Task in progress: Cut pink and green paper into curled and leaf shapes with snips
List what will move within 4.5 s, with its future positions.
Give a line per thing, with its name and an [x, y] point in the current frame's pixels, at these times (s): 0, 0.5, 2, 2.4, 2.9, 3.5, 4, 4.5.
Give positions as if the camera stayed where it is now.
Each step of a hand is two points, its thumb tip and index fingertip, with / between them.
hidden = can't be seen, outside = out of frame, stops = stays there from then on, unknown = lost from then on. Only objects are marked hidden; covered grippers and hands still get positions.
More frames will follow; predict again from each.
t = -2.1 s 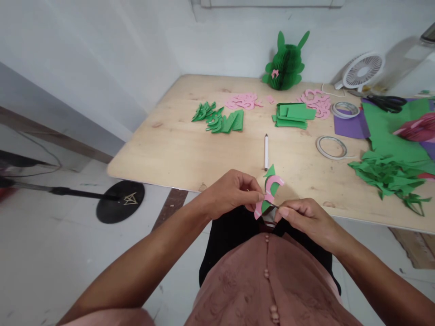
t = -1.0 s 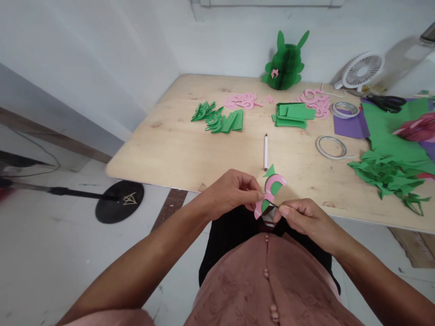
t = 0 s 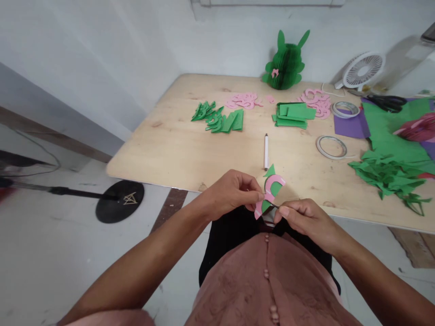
pink curled template with folded green paper: [268, 197] [269, 196] [266, 194] [267, 190] [268, 193] [267, 192] [263, 187] [261, 185]
small thread snips: [275, 206] [275, 205] [276, 205] [285, 197] [284, 197] [283, 197] [283, 193] [286, 196]
left hand: [269, 199]/[264, 205] [268, 198]/[264, 204] [269, 197]/[262, 202] [266, 194]/[263, 201] [268, 196]/[264, 201] [267, 194]/[263, 199] [263, 190]/[260, 197] [262, 189]/[259, 196]
right hand: [278, 209]/[275, 226] [278, 209]/[276, 226] [279, 209]/[276, 225] [286, 203]/[275, 208] [268, 201]/[271, 210] [269, 199]/[267, 205] [275, 200]/[272, 195] [281, 204]/[274, 202]

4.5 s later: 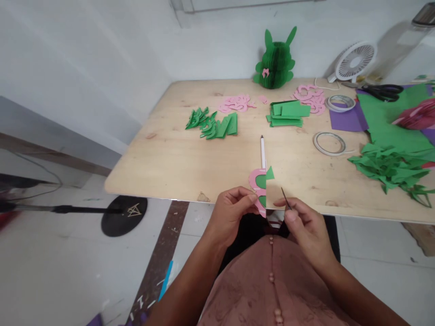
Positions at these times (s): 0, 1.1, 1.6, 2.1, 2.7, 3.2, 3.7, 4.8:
pink curled template with folded green paper: [259, 192] [269, 201] [266, 205] [265, 207] stops
left hand: [260, 195]/[258, 203] [269, 208]/[268, 207] [261, 196]/[262, 199] [259, 197]/[260, 199] [263, 196]/[263, 197] [264, 192]/[264, 199] [263, 192]/[262, 200] [263, 206]/[262, 208]
right hand: [281, 210]/[274, 207] [268, 200]/[270, 206] [266, 205]/[264, 206] [264, 206]/[265, 212] [264, 208]/[266, 215] [262, 209]/[268, 218] stops

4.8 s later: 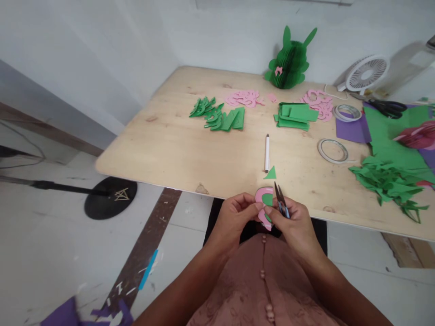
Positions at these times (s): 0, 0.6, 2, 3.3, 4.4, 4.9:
small thread snips: [281, 202] [279, 199] [276, 211] stops
left hand: [265, 205]/[263, 206] [261, 199]/[258, 205] [268, 201]/[260, 203] [270, 200]/[260, 201] stops
right hand: [265, 207]/[269, 217] [279, 204]/[268, 210] [281, 212]/[274, 231] [282, 210]/[275, 231] [283, 212]/[275, 230] [282, 210]/[274, 228]

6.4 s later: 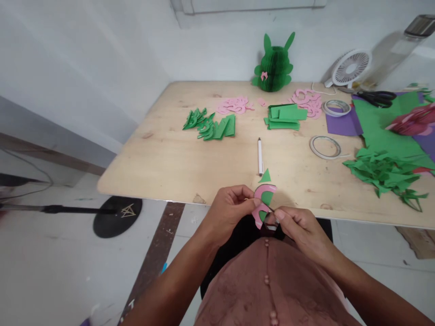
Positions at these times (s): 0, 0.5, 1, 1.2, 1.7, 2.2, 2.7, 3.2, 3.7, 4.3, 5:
pink curled template with folded green paper: [262, 206] [262, 203] [262, 202] [262, 201] [263, 202] [263, 201] [264, 201] [265, 202] [267, 203] [266, 202] [270, 212]
small thread snips: [272, 211] [271, 209] [270, 207] [270, 207] [270, 205] [270, 203] [270, 203] [271, 203] [272, 202] [270, 201] [300, 193]
left hand: [264, 201]/[258, 206] [264, 200]/[258, 205] [265, 199]/[260, 204] [265, 198]/[260, 203] [265, 197]/[260, 203] [264, 196]/[259, 202] [265, 197]/[260, 202] [265, 196]/[260, 203] [267, 198]/[262, 203] [266, 197]/[262, 204] [272, 206]/[268, 213]
right hand: [275, 211]/[268, 229] [274, 210]/[268, 228] [273, 208]/[266, 227] [273, 208]/[271, 230] [273, 207]/[273, 231] [272, 205]/[273, 230] [272, 205]/[276, 230] [274, 203]/[276, 230] [273, 203]/[278, 231] [272, 204]/[274, 229] [283, 198]/[277, 197]

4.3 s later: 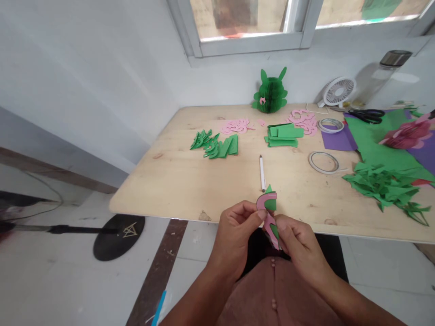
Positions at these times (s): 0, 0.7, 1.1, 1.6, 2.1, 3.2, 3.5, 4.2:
pink curled template with folded green paper: [268, 217] [273, 227] [277, 230] [273, 229] [273, 231] [265, 230] stops
small thread snips: [273, 216] [300, 207] [301, 206] [299, 206] [297, 208] [287, 226] stops
left hand: [269, 212]/[265, 219] [275, 221]/[271, 228] [279, 225]/[275, 230] [274, 216]/[274, 220] [275, 219]/[272, 221] [267, 214]/[266, 218] [271, 216]/[269, 219] [271, 216]/[269, 219]
right hand: [275, 219]/[279, 244] [285, 212]/[280, 211] [281, 211]/[284, 219] [278, 211]/[281, 219] [277, 213]/[281, 221] [290, 228]/[287, 243] stops

